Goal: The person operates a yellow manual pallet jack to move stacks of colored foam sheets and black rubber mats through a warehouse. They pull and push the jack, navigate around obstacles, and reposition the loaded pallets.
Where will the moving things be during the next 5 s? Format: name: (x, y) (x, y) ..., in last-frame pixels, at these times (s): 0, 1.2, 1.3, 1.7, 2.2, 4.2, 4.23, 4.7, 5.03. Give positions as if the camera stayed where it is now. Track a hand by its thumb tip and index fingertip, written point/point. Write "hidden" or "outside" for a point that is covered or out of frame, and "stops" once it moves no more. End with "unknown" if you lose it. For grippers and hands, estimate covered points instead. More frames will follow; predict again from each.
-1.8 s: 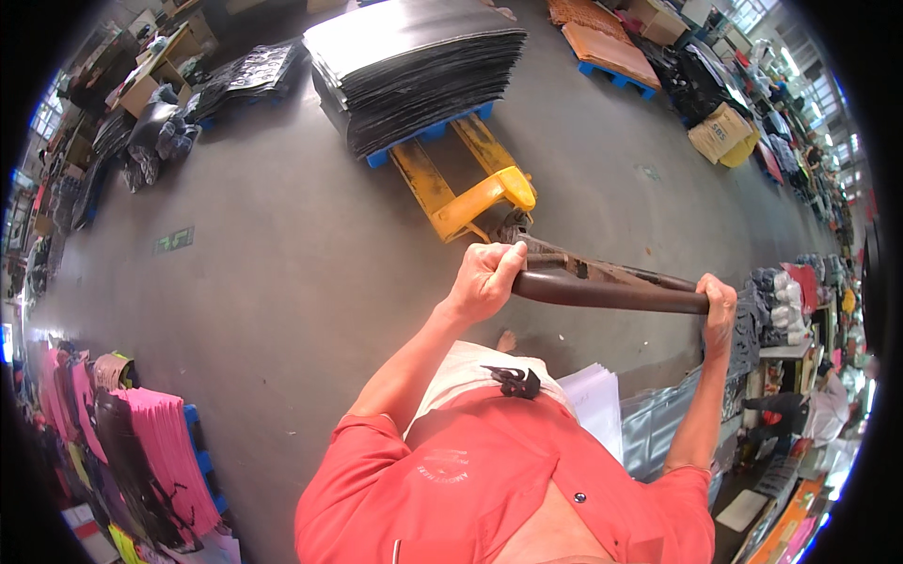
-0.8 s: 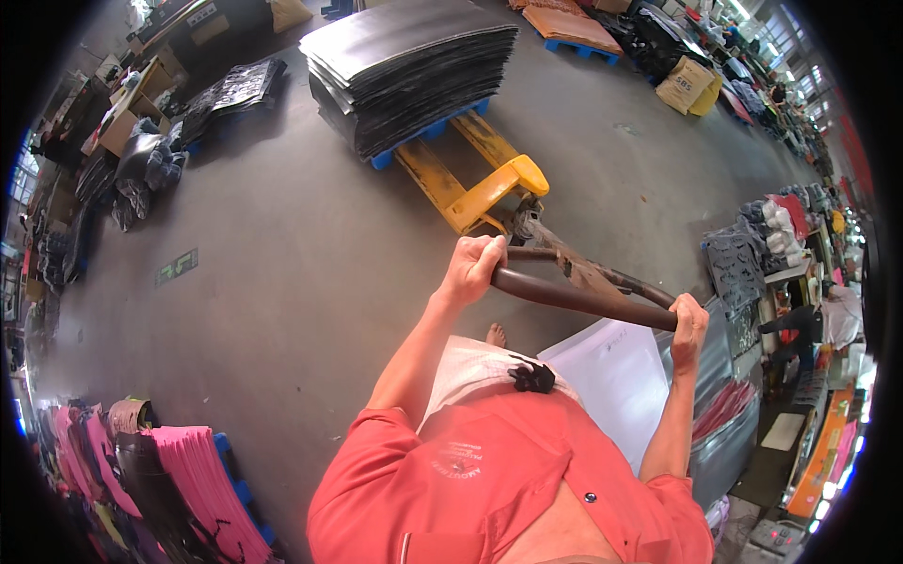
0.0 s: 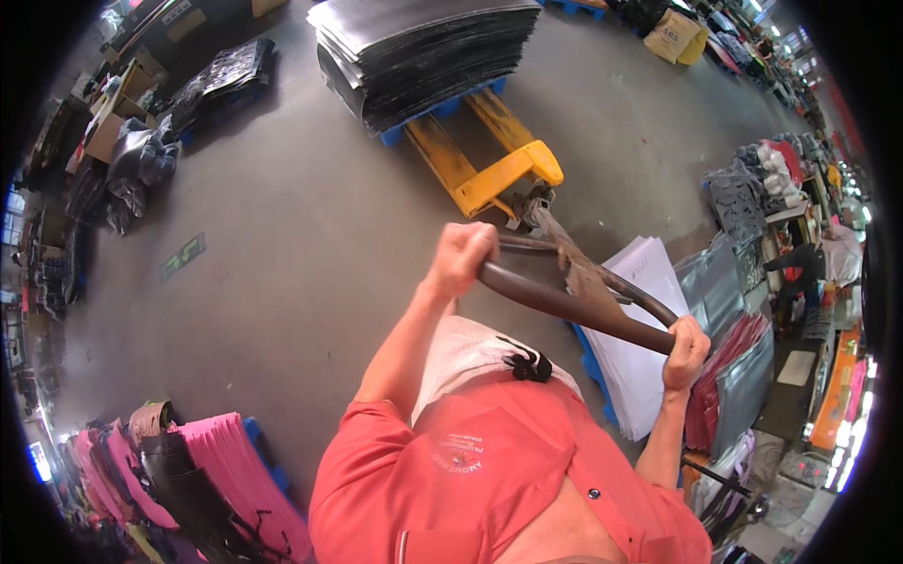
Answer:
yellow manual pallet jack: (508, 176) (592, 222) (608, 206) (651, 140) (644, 117) outside outside outside outside
stack of black sheets on a blue pallet: (423, 56) (557, 60) (576, 54) (630, 48) (622, 24) outside outside outside outside
left hand: (486, 236)/(483, 261) (542, 111)/(561, 142) (534, 115)/(554, 141) (583, 215)/(598, 213) (512, 141)/(538, 152) outside outside outside outside
right hand: (684, 324)/(676, 340) (742, 117)/(723, 133) (734, 105)/(716, 123) (720, 78)/(697, 95) (676, 39)/(663, 61) outside outside outside outside

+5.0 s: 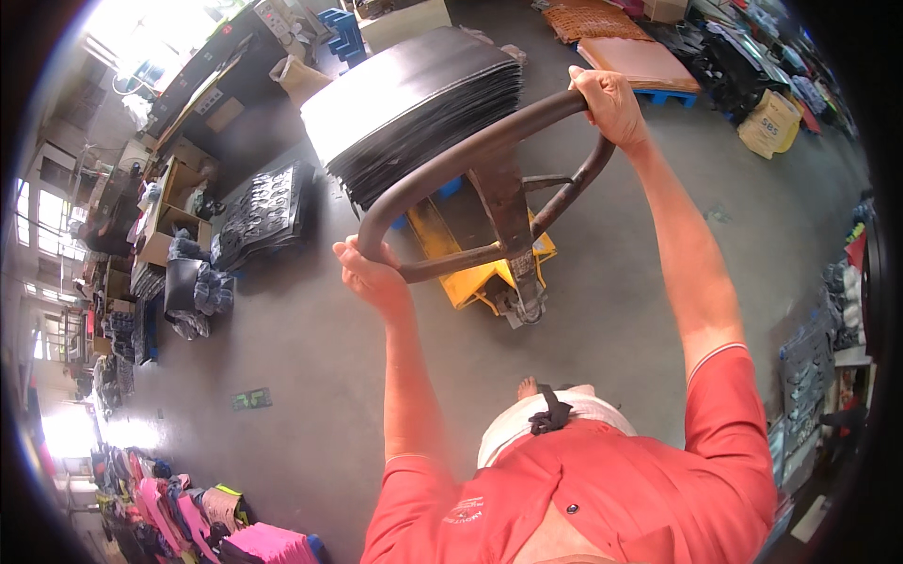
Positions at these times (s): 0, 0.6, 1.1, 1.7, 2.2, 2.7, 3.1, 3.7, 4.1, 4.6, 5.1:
yellow manual pallet jack: (494, 265) (448, 166) (394, 142) (343, 149) (404, 137) (397, 130) (296, 190) (273, 253) (278, 292) (262, 328) (238, 349)
stack of black sheets on a blue pallet: (413, 116) (389, 62) (350, 53) (311, 65) (394, 43) (363, 46) (267, 122) (234, 181) (229, 219) (211, 256) (193, 275)
left hand: (335, 247)/(372, 251) (321, 215)/(358, 217) (272, 189)/(295, 187) (253, 156)/(271, 159) (226, 170)/(245, 175) (238, 177)/(257, 180) (271, 194)/(295, 198) (263, 319)/(282, 337) (270, 355)/(288, 370) (244, 372)/(263, 386) (217, 351)/(239, 365)
right hand: (574, 69)/(590, 105) (447, 29)/(461, 46) (383, 30)/(392, 44) (360, 27)/(374, 38) (344, 41)/(349, 52) (367, 50)/(371, 53) (427, 52)/(444, 74) (404, 331)/(420, 348) (403, 394)/(414, 406) (351, 446)/(361, 457) (322, 449)/(335, 460)

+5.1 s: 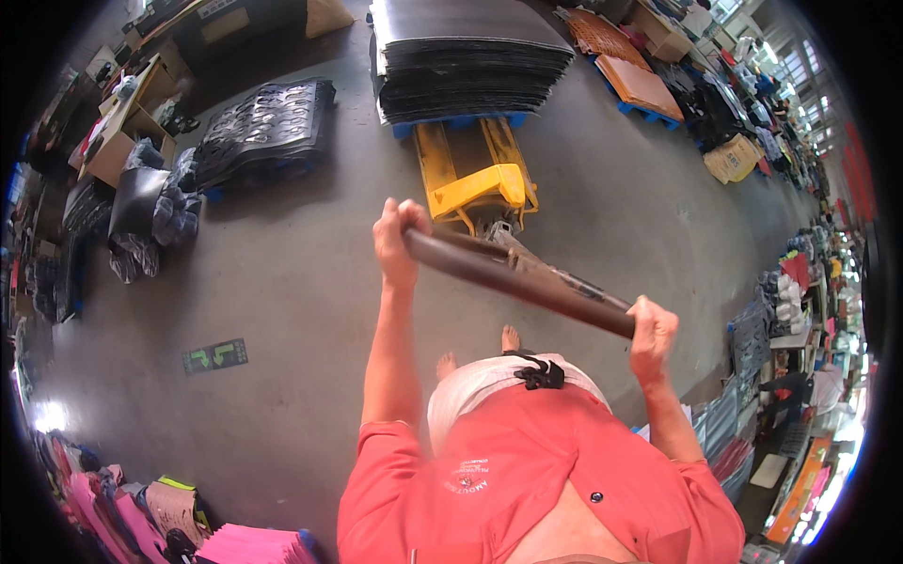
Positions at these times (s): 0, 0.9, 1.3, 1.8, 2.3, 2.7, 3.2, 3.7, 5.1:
yellow manual pallet jack: (481, 189) (575, 145) (596, 139) (571, 120) (537, 98) (536, 83) (537, 62) (548, 69) (546, 67)
stack of black sheets on a blue pallet: (466, 59) (567, 43) (589, 45) (562, 29) (525, 4) outside outside outside outside
left hand: (385, 200)/(416, 231) (445, 55)/(481, 75) (437, 43)/(473, 67) (433, 22)/(466, 44) (447, 5)/(474, 28) outside/(463, 9) outside outside outside
right hand: (641, 303)/(636, 320) (672, 70)/(661, 87) (659, 57)/(653, 80) (645, 42)/(643, 65) (629, 23)/(631, 43) (608, 7)/(606, 21) outside outside/(593, 1) outside

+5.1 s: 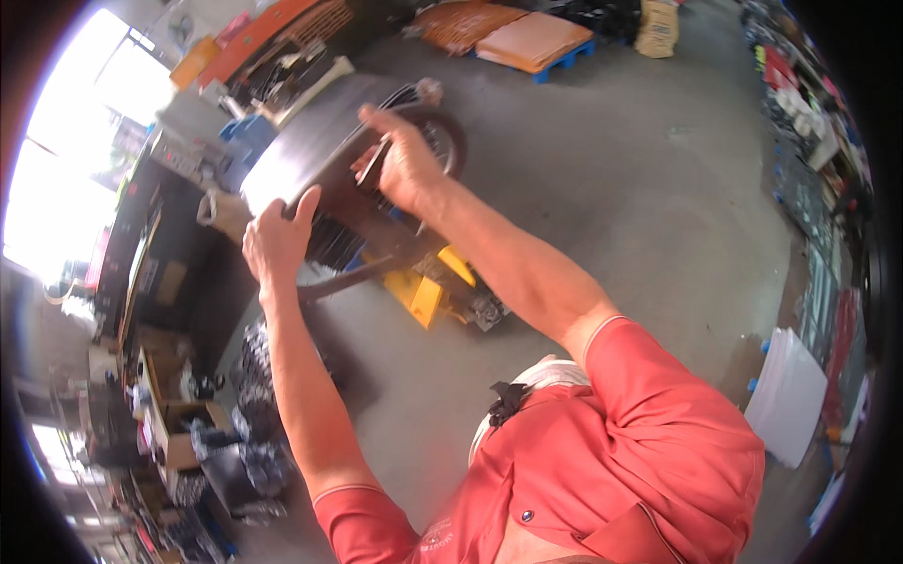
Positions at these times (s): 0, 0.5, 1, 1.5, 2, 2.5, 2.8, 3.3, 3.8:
yellow manual pallet jack: (437, 282) (433, 293) (437, 303) (454, 317) (524, 369) (588, 410) (598, 442) (675, 518) (696, 540)
left hand: (316, 192)/(285, 216) (311, 194)/(285, 221) (320, 188)/(291, 220) (445, 319)/(403, 328) (571, 507)/(560, 488) (603, 515)/(584, 512) (618, 540)/(598, 531) (634, 558)/(617, 557) (706, 533)/(692, 545)
right hand: (378, 112)/(368, 129) (350, 123)/(350, 147) (357, 118)/(364, 139) (496, 190)/(487, 198) (652, 407)/(644, 384) (655, 466)/(658, 458) (667, 490)/(671, 481) (707, 523)/(701, 507) outside

